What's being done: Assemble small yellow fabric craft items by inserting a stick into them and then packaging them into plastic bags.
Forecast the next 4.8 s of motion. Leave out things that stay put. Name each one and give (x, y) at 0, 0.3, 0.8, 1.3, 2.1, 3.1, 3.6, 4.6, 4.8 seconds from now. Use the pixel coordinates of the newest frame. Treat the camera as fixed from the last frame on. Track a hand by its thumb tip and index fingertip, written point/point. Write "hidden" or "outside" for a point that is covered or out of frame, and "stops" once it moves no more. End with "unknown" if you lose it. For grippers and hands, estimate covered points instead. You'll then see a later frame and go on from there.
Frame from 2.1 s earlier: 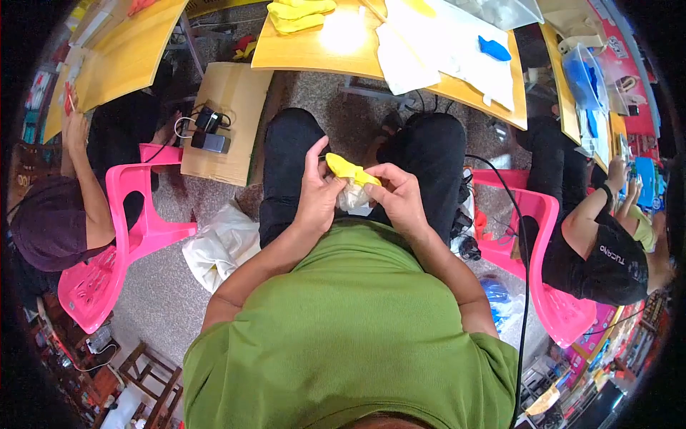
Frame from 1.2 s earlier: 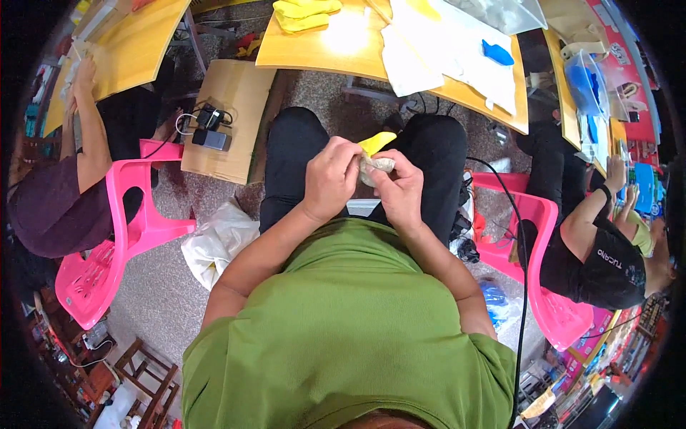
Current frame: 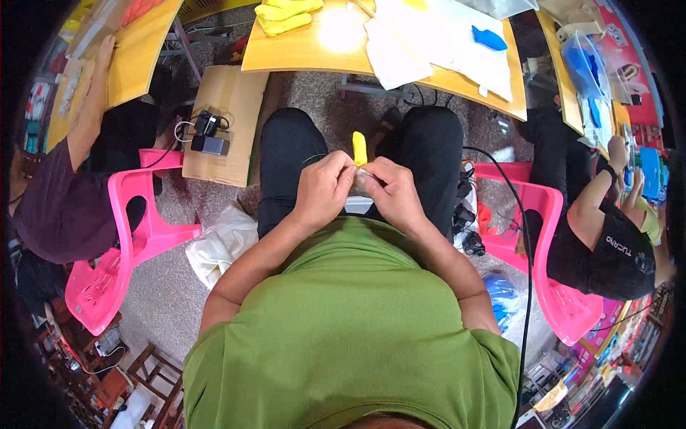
yellow fabric banana-shaped piece: (359, 149) (351, 151) (343, 162) (339, 165) (340, 168) (345, 188) (348, 189) (347, 194) (342, 200)
crumpled clear plastic stuffing: (362, 178) (354, 174) (362, 173) (348, 191) hidden (351, 190) stops
left hand: (354, 170)/(346, 172) (350, 172)/(343, 174) (349, 178)/(342, 178) (342, 177)/(338, 175) (340, 177)/(336, 174) (342, 172)/(346, 174) (355, 180)/(343, 163) (357, 192)/(334, 165) (342, 185)/(336, 166)
right hand: (360, 182)/(358, 173) (359, 179)/(359, 174) (360, 174)/(366, 173) (353, 181)/(354, 179) (352, 184)/(351, 182) (355, 192)/(353, 185) (358, 179)/(369, 179) (358, 190)/(360, 184) (353, 200)/(353, 192)

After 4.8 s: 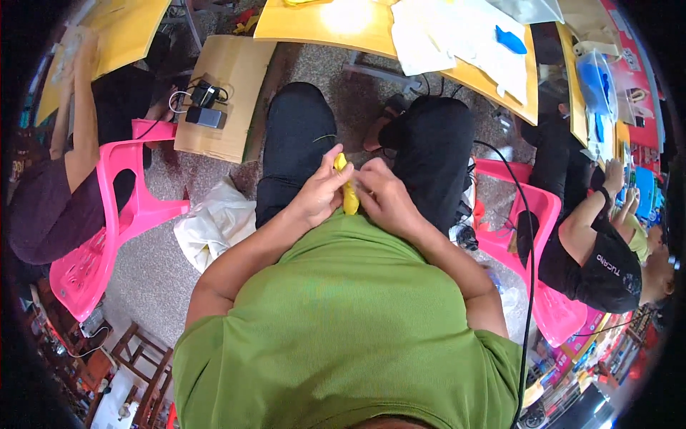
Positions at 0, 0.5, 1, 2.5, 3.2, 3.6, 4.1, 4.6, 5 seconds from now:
yellow fabric banana-shaped piece: (347, 184) (350, 179) (366, 174) (370, 151) (359, 161) (346, 165) (350, 150) (345, 152) (343, 156)
crumpled clear plastic stuffing: (362, 177) (353, 188) (351, 179) (361, 158) (351, 162) (343, 166) (359, 159) (358, 161) hidden
left hand: (350, 169)/(342, 148) (358, 186)/(349, 136) (349, 177)/(358, 147) (363, 157)/(358, 146) (355, 163)/(358, 156) (333, 157)/(347, 146) (351, 160)/(343, 139) (349, 157)/(341, 139) (355, 161)/(339, 134)
right hand: (360, 186)/(361, 178) (375, 181)/(373, 177) (365, 194)/(369, 191) (375, 165)/(377, 167) (369, 169)/(369, 171) (360, 168)/(360, 168) (356, 164)/(361, 165) (366, 158)/(371, 157) (366, 163)/(371, 161)

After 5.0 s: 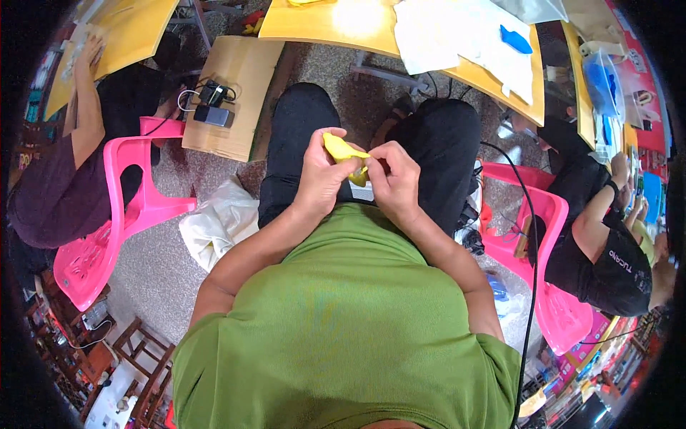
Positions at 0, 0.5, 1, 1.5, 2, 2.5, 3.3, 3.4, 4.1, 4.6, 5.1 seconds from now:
yellow fabric banana-shaped piece: (346, 153) (354, 159) (354, 151) (355, 156) (417, 134) (392, 136) (371, 146) (371, 147) (368, 150) (360, 153) (361, 156)
left hand: (359, 159)/(343, 132) (345, 154)/(345, 124) (351, 154)/(349, 130) (352, 157)/(350, 134) (356, 180)/(357, 137) (363, 181)/(379, 152) (358, 141)/(360, 127) (359, 142)/(360, 129) (364, 151)/(357, 148) (349, 139)/(346, 146) (347, 134)/(344, 145)
right hand: (369, 161)/(374, 159) (372, 159)/(374, 156) (360, 172)/(368, 166) (374, 159)/(377, 151) (406, 155)/(417, 126) (399, 156)/(391, 145) (377, 151)/(371, 148) (377, 151)/(371, 148) (372, 154)/(367, 148) (368, 158)/(365, 153) (367, 157)/(362, 155)

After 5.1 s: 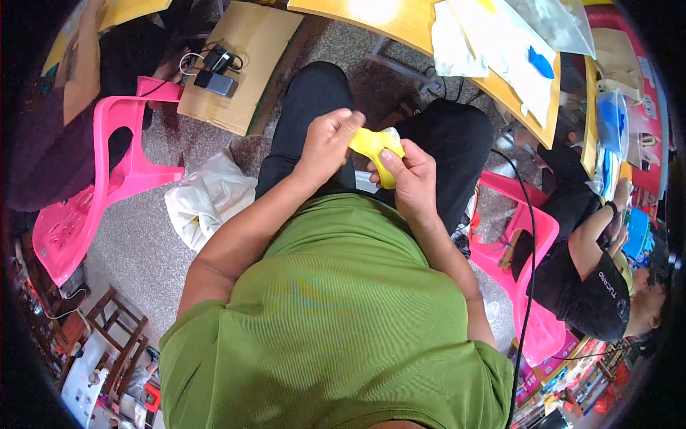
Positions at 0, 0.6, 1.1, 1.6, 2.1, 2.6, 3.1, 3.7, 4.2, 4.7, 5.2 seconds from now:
yellow fabric banana-shaped piece: (376, 148) (472, 141) (381, 146) (373, 150) (370, 157) (378, 161) (378, 159) (386, 147) (384, 146) (378, 132) (378, 137)
left hand: (366, 124)/(360, 134) (369, 173)/(380, 132) (363, 165)/(383, 131) (364, 152)/(371, 137) (361, 166)/(369, 138) (374, 176)/(372, 154) (375, 172)/(377, 149) (389, 158)/(379, 154) (369, 142)/(367, 148) (371, 125)/(369, 136) (374, 149)/(373, 147)
right hand: (384, 151)/(378, 147) (461, 162)/(438, 139) (391, 158)/(383, 156) (380, 171)/(384, 163) (384, 178)/(388, 164) (385, 179)/(388, 163) (384, 174)/(389, 155) (402, 149)/(402, 150) (407, 144)/(405, 144) (404, 149)/(398, 138) (388, 153)/(384, 144)

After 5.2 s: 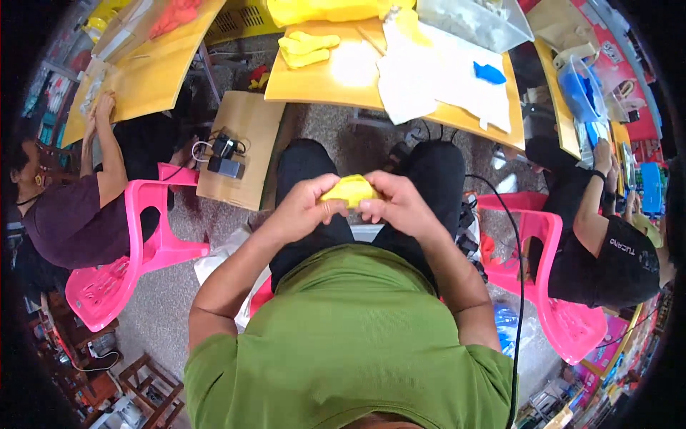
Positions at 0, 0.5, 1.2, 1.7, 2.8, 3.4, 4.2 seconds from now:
yellow fabric banana-shaped piece: (349, 191) (369, 125) (302, 39) (306, 34) stops
left hand: (346, 201)/(348, 199) (335, 141)/(334, 129) (314, 120)/(312, 118) (345, 83)/(344, 69) (349, 85)/(344, 73) (349, 83)/(345, 73) (305, 119)/(304, 126)
right hand: (360, 202)/(358, 195) (382, 126)/(377, 128) (311, 59)/(305, 41) outside (370, 0)/outside outside (339, 125)/(343, 122)

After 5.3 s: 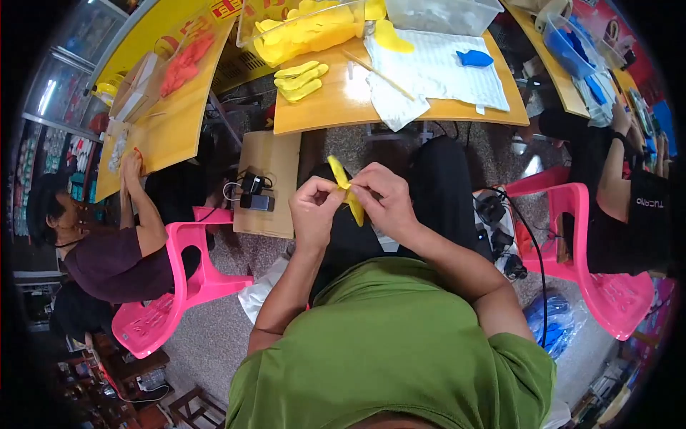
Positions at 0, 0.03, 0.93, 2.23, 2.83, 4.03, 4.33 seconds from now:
flat yellow fabric banana-shaped piece: (345, 190) (346, 188) (342, 190) (347, 213) (348, 205) (330, 191) (344, 189)
left hand: (343, 189)/(339, 191) (342, 190)/(337, 191) (338, 191)/(343, 172) (340, 209)/(349, 205) (337, 203)/(335, 193) (324, 191)/(321, 179) (338, 189)/(338, 184)
right hand: (356, 189)/(355, 184) (357, 189)/(357, 183) (343, 213)/(348, 209) (348, 200)/(355, 197) (359, 191)/(358, 189) (339, 219)/(341, 221) (350, 201)/(351, 189)

